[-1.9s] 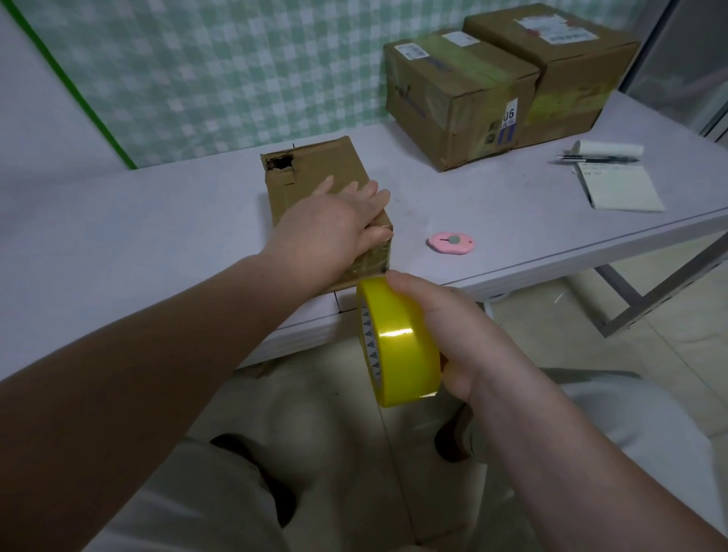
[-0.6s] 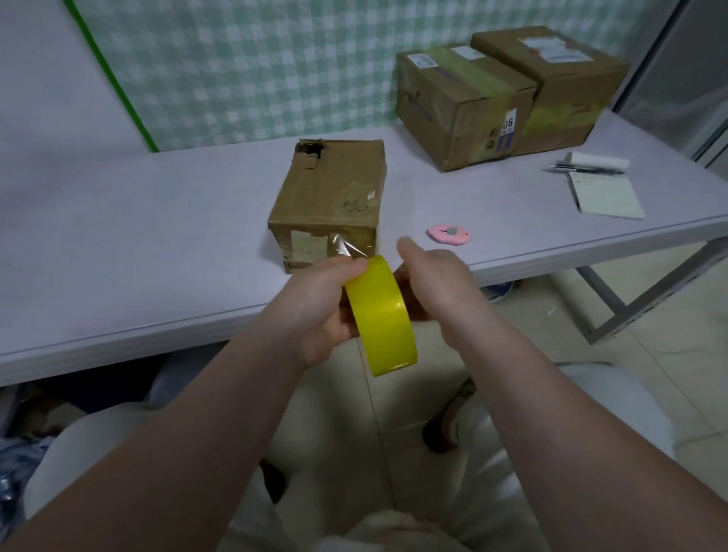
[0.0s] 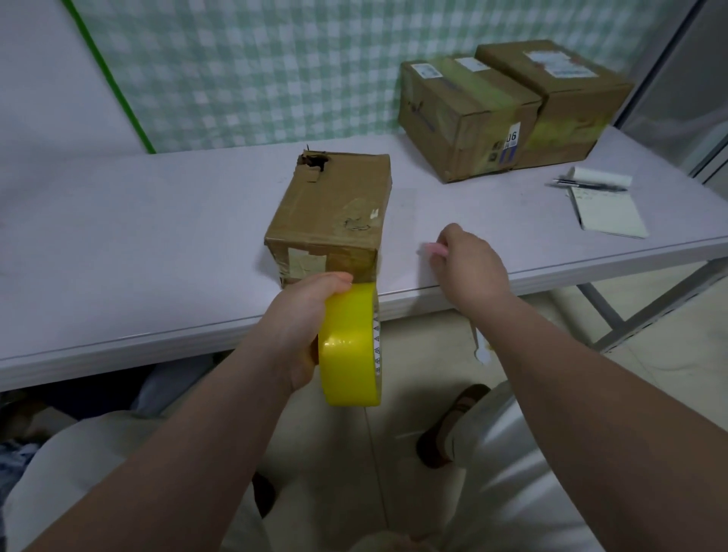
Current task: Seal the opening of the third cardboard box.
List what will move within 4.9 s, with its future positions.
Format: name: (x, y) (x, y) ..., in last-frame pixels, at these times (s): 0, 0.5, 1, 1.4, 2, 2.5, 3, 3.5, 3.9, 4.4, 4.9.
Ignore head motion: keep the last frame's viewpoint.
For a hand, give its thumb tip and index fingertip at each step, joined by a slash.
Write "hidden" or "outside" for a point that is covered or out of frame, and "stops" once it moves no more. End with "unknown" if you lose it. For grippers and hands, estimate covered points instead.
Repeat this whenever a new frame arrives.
yellow packing tape roll: (349, 344) (342, 348) (332, 353) (330, 354) (322, 354) (312, 373) (322, 375) (342, 369) (318, 356) (179, 301) (168, 283)
pink mini box cutter: (439, 249) (367, 240) (350, 251) (335, 268) (370, 266) (381, 251) (391, 295) (408, 293) (402, 273) (389, 259) hidden
left hand: (354, 281)/(359, 273) (355, 278)/(355, 274) (346, 286)/(351, 280) (345, 283)/(348, 280) (342, 283)/(344, 279) (349, 302)/(353, 297) (352, 316)/(358, 300) (363, 313)/(372, 291) (335, 300)/(344, 284) (223, 262)/(197, 222) (270, 238)/(275, 183)
right hand: (437, 240)/(445, 250) (364, 247)/(356, 243) (340, 250)/(354, 258) (331, 255)/(347, 264) (376, 251)/(375, 254) (386, 242)/(387, 250) (351, 305)/(359, 309) (371, 297)/(377, 306) (362, 264)/(364, 271) (385, 258)/(403, 234) (337, 212)/(332, 189)

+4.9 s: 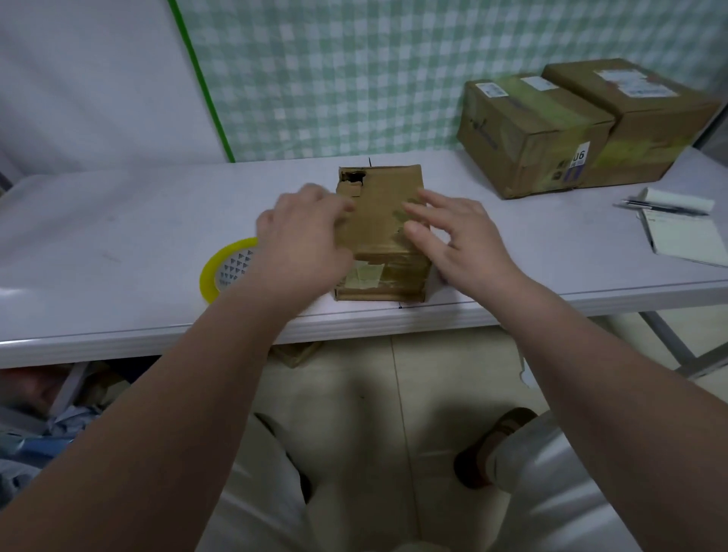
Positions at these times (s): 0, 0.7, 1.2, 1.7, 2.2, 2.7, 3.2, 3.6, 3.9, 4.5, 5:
small cardboard box with torn corner: (382, 232) (381, 225) (381, 225) (404, 212) (403, 191) (412, 227) (412, 238) (417, 239) (426, 239) (440, 236) (441, 235)
left hand: (345, 243)/(352, 193) (392, 227)/(385, 198) (389, 230)/(384, 198) (399, 186)/(399, 175) (338, 205)/(370, 174) (413, 241)/(425, 210) (442, 250)/(442, 246) (439, 251)/(438, 247) (440, 247)/(437, 246) (443, 221)/(444, 245) (420, 241)/(430, 254)
right hand: (407, 222)/(402, 201) (380, 280)/(390, 215) (389, 271)/(389, 208) (375, 258)/(410, 191) (460, 200)/(415, 173) (466, 226)/(437, 206) (454, 243)/(446, 236) (440, 245)/(444, 239) (444, 245)/(441, 240) (451, 238)/(456, 235) (453, 242)/(453, 229)

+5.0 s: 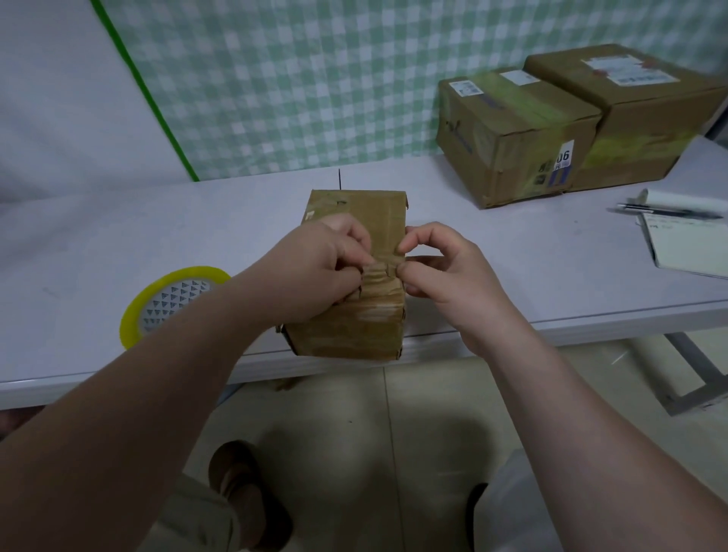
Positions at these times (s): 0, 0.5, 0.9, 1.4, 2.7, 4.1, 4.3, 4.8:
small cardboard box with torn corner: (350, 274) (341, 274) (340, 272) (338, 273) (338, 273) (342, 263) (340, 263) (335, 265)
left hand: (359, 270)/(373, 285) (380, 265)/(387, 253) (374, 252)/(373, 253) (374, 257)/(375, 257) (363, 267)/(371, 264) (348, 284)/(346, 270) (347, 276)/(348, 265) (343, 278)/(342, 264)
right hand: (394, 272)/(394, 255) (384, 270)/(393, 263) (386, 270)/(398, 256) (376, 268)/(384, 259) (389, 265)/(381, 263) (354, 288)/(350, 267) (353, 286)/(350, 266) (359, 278)/(356, 280)

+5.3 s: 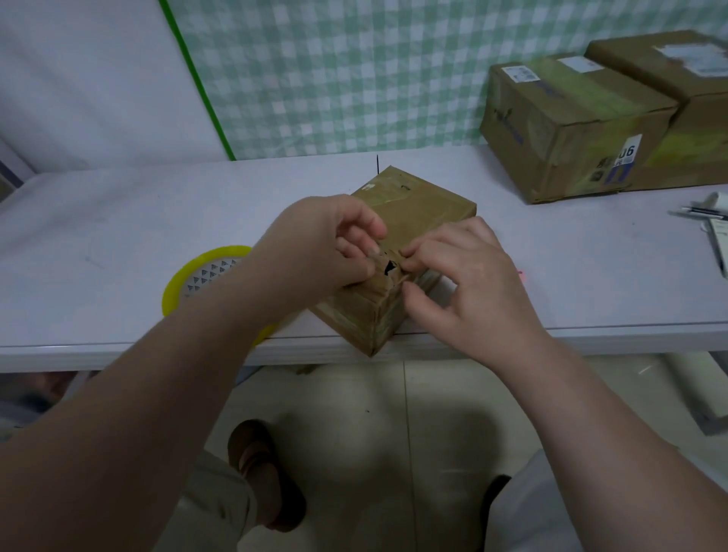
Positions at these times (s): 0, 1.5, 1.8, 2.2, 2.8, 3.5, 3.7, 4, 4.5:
left hand: (368, 272)/(387, 243) (367, 263)/(372, 253) (368, 262)/(379, 255) (366, 257)/(403, 264) (372, 267)/(390, 264) (397, 260)/(403, 264) (390, 251)/(400, 238) (378, 259)/(386, 261) (389, 274)/(392, 257)
right hand: (404, 280)/(406, 274) (397, 267)/(380, 255) (397, 274)/(393, 275) (405, 275)/(393, 269) (403, 274)/(394, 267) (402, 270)/(401, 274) (409, 268)/(405, 258) (411, 265)/(399, 244) (394, 278)/(397, 240)

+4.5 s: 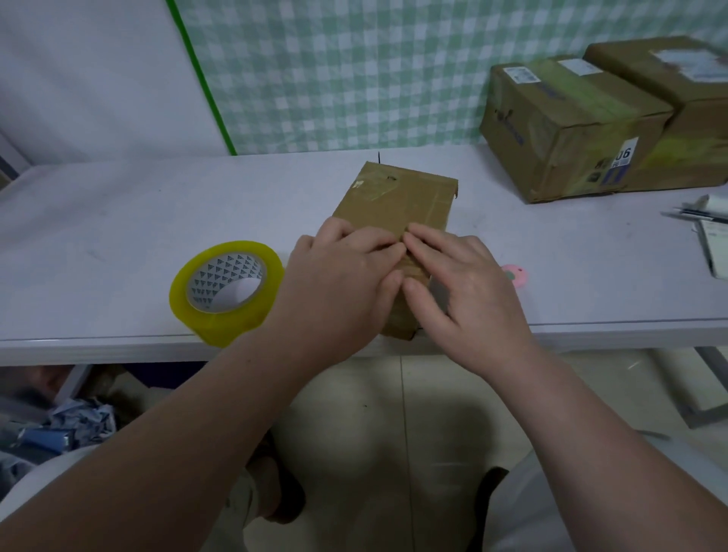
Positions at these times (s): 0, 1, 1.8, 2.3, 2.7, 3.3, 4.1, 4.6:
yellow packing tape roll: (226, 291) (245, 314) (390, 408) (450, 392) (422, 356) (412, 385) (414, 391) (425, 404)
left hand: (397, 270)/(398, 254) (257, 290)/(233, 218) (368, 297)/(368, 317) (439, 190)/(428, 211) (430, 174)/(418, 191) (435, 182)/(421, 195) (434, 206)/(424, 200) (413, 253)/(441, 220)
right hand: (402, 274)/(403, 237) (315, 283)/(331, 324) (366, 399)/(368, 370) (439, 305)/(421, 340) (409, 302)/(407, 338) (408, 318)/(405, 363) (410, 328)/(409, 366) (417, 336)/(419, 377)

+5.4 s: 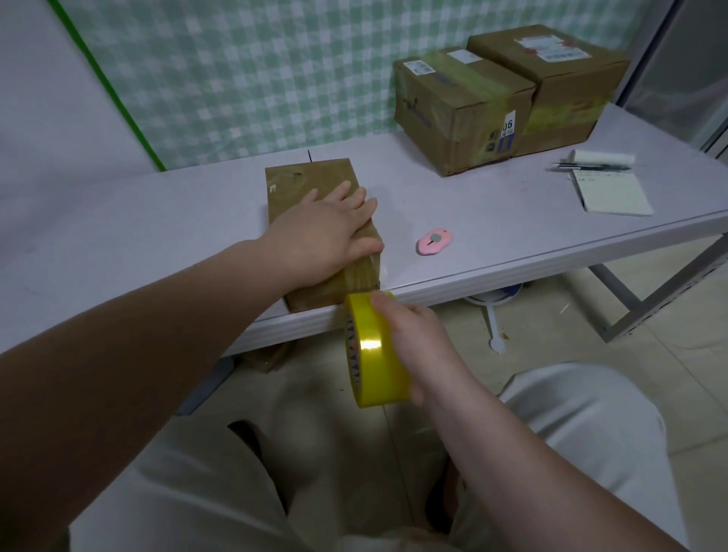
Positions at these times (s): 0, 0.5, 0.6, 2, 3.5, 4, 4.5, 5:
small cardboard box with torn corner: (323, 234) (323, 236) (320, 237) (305, 236) stops
yellow packing tape roll: (378, 348) (378, 344) (375, 346) (350, 363) (330, 362) (316, 382) (327, 384) (331, 384)
pink mini box cutter: (435, 241) (435, 241) (435, 241) (422, 250) (357, 285) (376, 267) (389, 308) (392, 312)
left hand: (381, 240)/(376, 194) (375, 258)/(374, 195) (368, 252)/(370, 192) (348, 311)/(354, 299) (342, 305)/(346, 298) (345, 324)/(349, 318) (342, 330)/(347, 305) (348, 339)/(351, 313)
right hand: (371, 287)/(371, 318) (364, 282)/(365, 304) (363, 287)/(364, 305) (418, 247)/(408, 251) (346, 276)/(362, 280) (374, 262)/(371, 267) (348, 317)/(361, 330) (351, 315)/(359, 330)

